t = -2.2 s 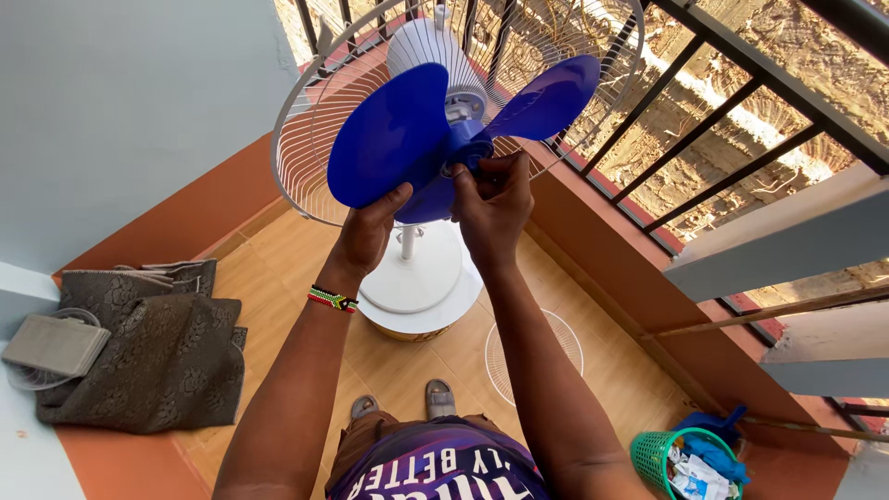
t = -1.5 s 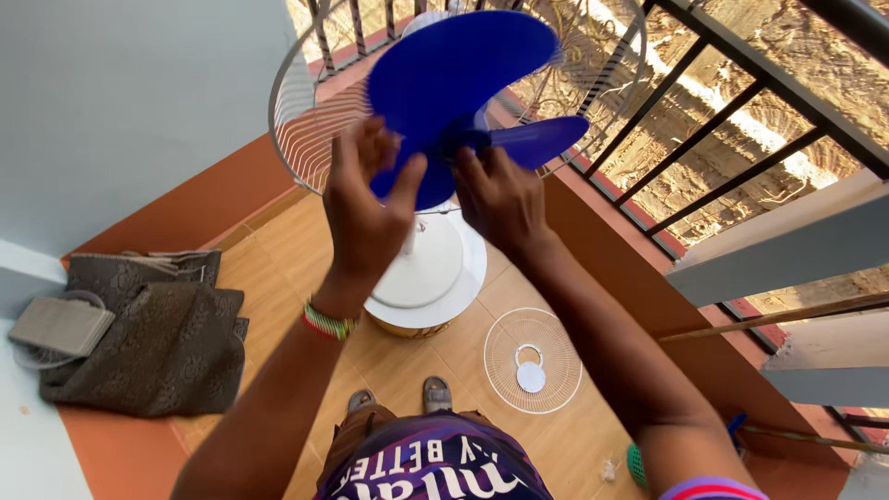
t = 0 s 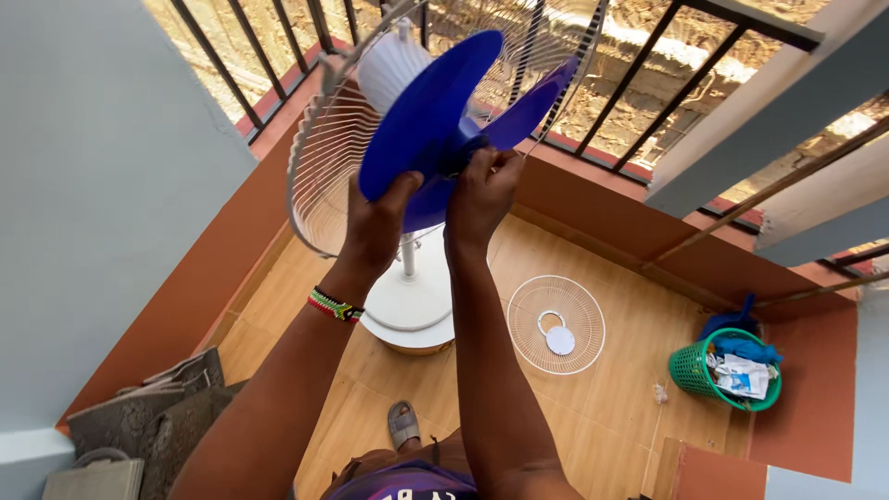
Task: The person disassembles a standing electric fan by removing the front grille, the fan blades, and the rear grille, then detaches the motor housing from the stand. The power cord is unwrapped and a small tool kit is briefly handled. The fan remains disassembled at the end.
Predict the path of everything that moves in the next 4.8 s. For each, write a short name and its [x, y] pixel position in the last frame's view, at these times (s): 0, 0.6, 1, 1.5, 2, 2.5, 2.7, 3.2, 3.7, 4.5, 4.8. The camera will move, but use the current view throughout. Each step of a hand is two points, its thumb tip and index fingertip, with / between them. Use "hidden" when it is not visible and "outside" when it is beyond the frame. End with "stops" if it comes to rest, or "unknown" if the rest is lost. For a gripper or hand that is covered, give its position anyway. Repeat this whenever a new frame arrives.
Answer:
blue three-blade fan propeller: [463, 144] [415, 146] [405, 146] [400, 145] [372, 149] [385, 147] stops
small blue blade cap: [474, 156] [432, 164] [419, 163] [404, 161] [382, 166] [404, 157] [405, 163] [392, 164] [402, 162] [395, 168] [395, 155]
left hand: [418, 173]/[428, 170] [397, 230]/[396, 218] [399, 180]/[394, 135] [377, 192]/[371, 158] [379, 201]/[370, 177] [402, 205]/[405, 175] [388, 200]/[392, 177] [371, 213]/[398, 180] [337, 199]/[401, 172] [320, 208]/[374, 179] [302, 198]/[380, 164]
right hand: [493, 142]/[488, 152] [427, 181]/[443, 156] [409, 180]/[417, 167] [407, 162]/[418, 160] [400, 185]/[387, 161] [435, 194]/[420, 165] [437, 191]/[429, 160] [429, 203]/[408, 179] [416, 208]/[398, 174] [409, 212]/[408, 158] [395, 217]/[391, 164]

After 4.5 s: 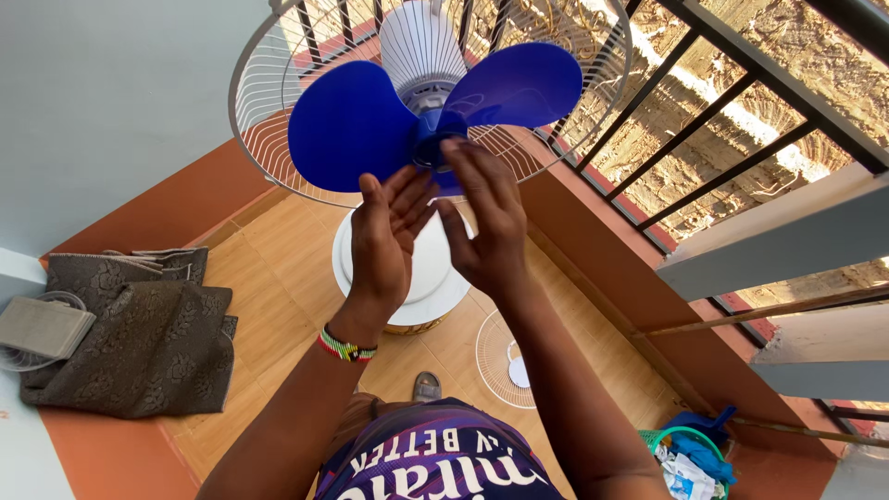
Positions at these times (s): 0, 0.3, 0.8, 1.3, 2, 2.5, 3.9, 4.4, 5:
small blue blade cap: [440, 151] [442, 140] [442, 146] [434, 154] [438, 140] [432, 137] [456, 154] [458, 163] [448, 159]
left hand: [361, 175]/[417, 159] [347, 161]/[425, 146] [380, 194]/[404, 154] [393, 181]/[423, 167] [392, 165]/[439, 169] [413, 175]/[434, 158] [404, 150]/[419, 153] [400, 152]/[424, 161] [401, 156]/[426, 164]
right hand: [444, 197]/[455, 145] [429, 199]/[437, 148] [470, 200]/[481, 152] [436, 204]/[442, 158] [430, 203]/[420, 163] [450, 194]/[450, 160] [443, 173]/[465, 157] [481, 163]/[461, 162] [441, 173]/[466, 160]

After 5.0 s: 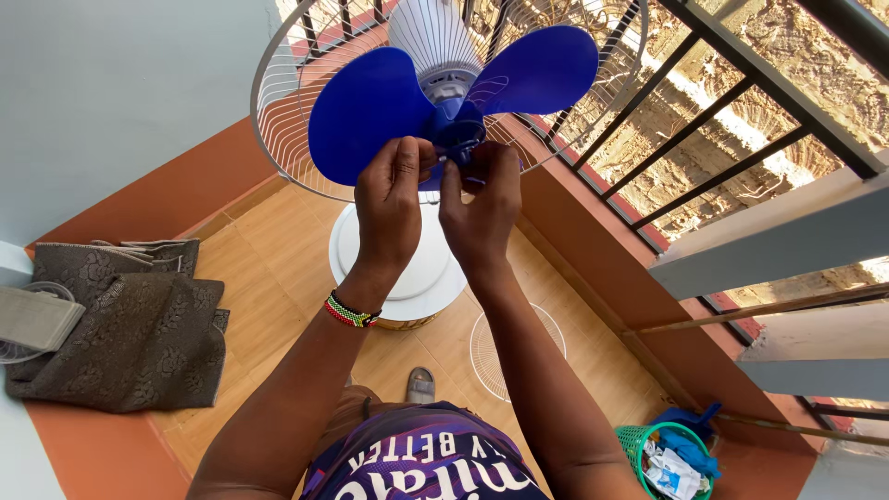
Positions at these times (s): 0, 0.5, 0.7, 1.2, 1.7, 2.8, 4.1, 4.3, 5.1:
blue three-blade fan propeller: [454, 121] [454, 121] [454, 121] [454, 121] hidden hidden [413, 168] [411, 166] [399, 172]
small blue blade cap: [460, 146] [380, 213] [280, 261] outside outside outside hidden hidden hidden
left hand: [410, 140]/[434, 151] [382, 203]/[391, 202] [289, 249]/[280, 230] outside outside outside [363, 207]/[353, 159] [362, 208]/[353, 161] [363, 207]/[337, 159]
right hand: [448, 161]/[475, 150] [400, 223]/[407, 200] [337, 250]/[328, 227] [58, 494]/[43, 466] outside outside [391, 209]/[416, 180] [392, 209]/[416, 182] [388, 215]/[409, 185]

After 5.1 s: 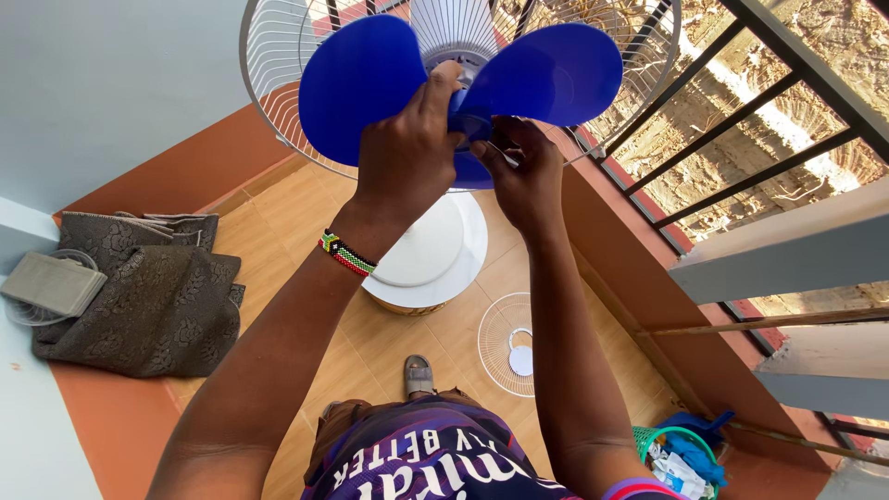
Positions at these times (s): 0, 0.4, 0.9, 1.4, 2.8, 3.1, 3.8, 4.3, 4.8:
blue three-blade fan propeller: [467, 118] [456, 135] [453, 140] [430, 169] [447, 232] [506, 240] [582, 236] [546, 274] [524, 286]
white front fan grille with centre badge: [524, 344] [524, 344] [524, 344] [524, 344] [524, 344] [524, 344] [524, 344] [558, 254] [524, 281]
left hand: [458, 131]/[454, 73] [453, 150]/[413, 83] [453, 150]/[434, 101] [420, 114]/[423, 116] [407, 267]/[425, 239] [447, 258]/[456, 244] [523, 278]/[521, 275] [509, 298]/[506, 291] [462, 320]/[466, 311]
right hand: [472, 146]/[491, 119] [478, 153]/[489, 122] [473, 160]/[487, 131] [488, 176]/[497, 157] [446, 272]/[464, 240] [499, 273]/[510, 254] [573, 257]/[580, 246] [541, 287]/[546, 278] [516, 300]/[510, 284]

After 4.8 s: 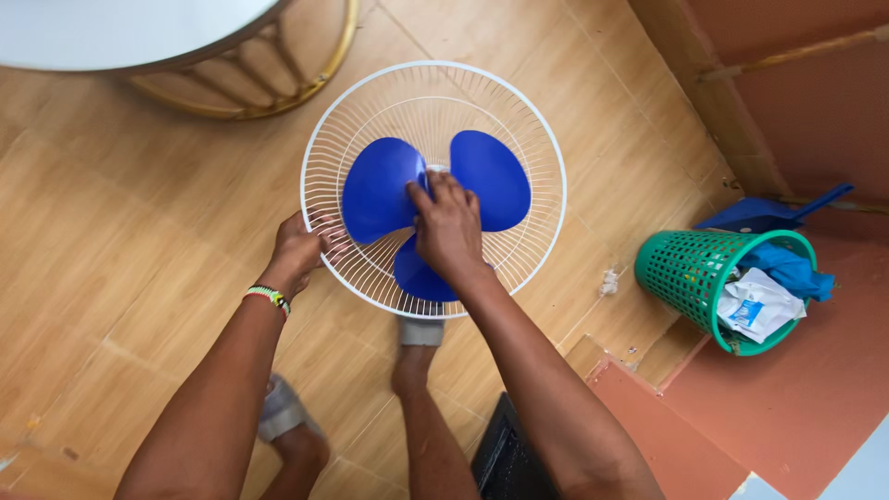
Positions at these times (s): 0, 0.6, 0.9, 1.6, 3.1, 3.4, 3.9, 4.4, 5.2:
blue three-blade fan propeller: [436, 199] [77, 301] [84, 236] [107, 216] outside stops
white front fan grille with centre badge: [433, 189] [104, 252] [96, 211] [144, 199] hidden hidden hidden hidden hidden
left hand: [321, 242]/[330, 221] [116, 405]/[93, 389] [141, 317]/[126, 307] [167, 283]/[156, 293] unknown
right hand: [421, 219]/[410, 184] [67, 352]/[18, 334] [93, 284]/[66, 261] [132, 256]/[91, 236] unknown

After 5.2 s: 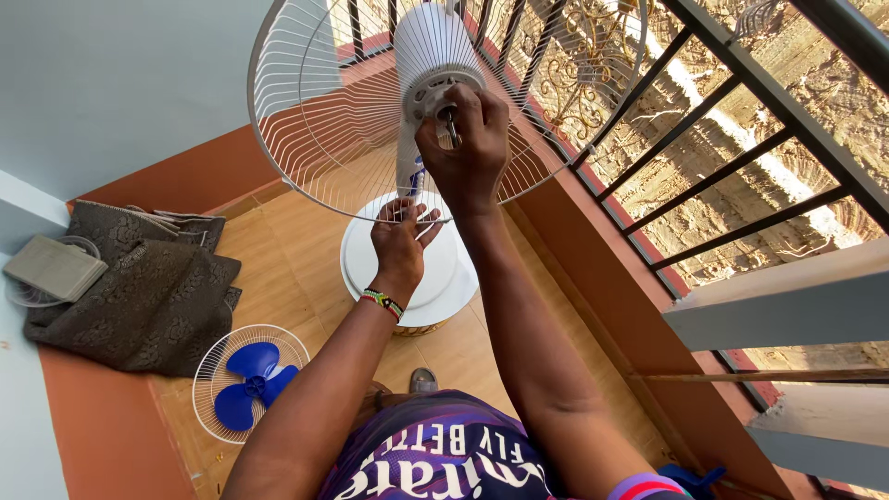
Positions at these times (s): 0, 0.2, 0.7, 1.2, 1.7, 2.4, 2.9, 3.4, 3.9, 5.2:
white rear wire fan grille: [444, 90] [444, 87] [449, 87] [448, 91] [462, 95] [464, 101] [465, 96] [460, 93] [449, 93] [450, 94]
white plastic grille lock nut: [447, 108] [447, 105] [450, 102] [447, 110] [460, 114] [464, 123] [463, 117] [460, 121] [453, 116] [460, 112]
left hand: [413, 205]/[409, 201] [415, 206]/[411, 201] [413, 202]/[412, 200] [404, 194]/[407, 198] [423, 144]/[434, 118] [445, 109]/[471, 83] [431, 125]/[471, 84] [431, 127]/[468, 81] [415, 135]/[458, 82] [422, 139]/[456, 87]
right hand: [433, 111]/[451, 85] [433, 114]/[456, 86] [434, 108]/[434, 86] [443, 147]/[433, 140] [457, 154]/[493, 122] [453, 155]/[443, 132] [474, 158]/[480, 134] [462, 149]/[457, 133] [460, 164]/[470, 128] [446, 127]/[472, 106]

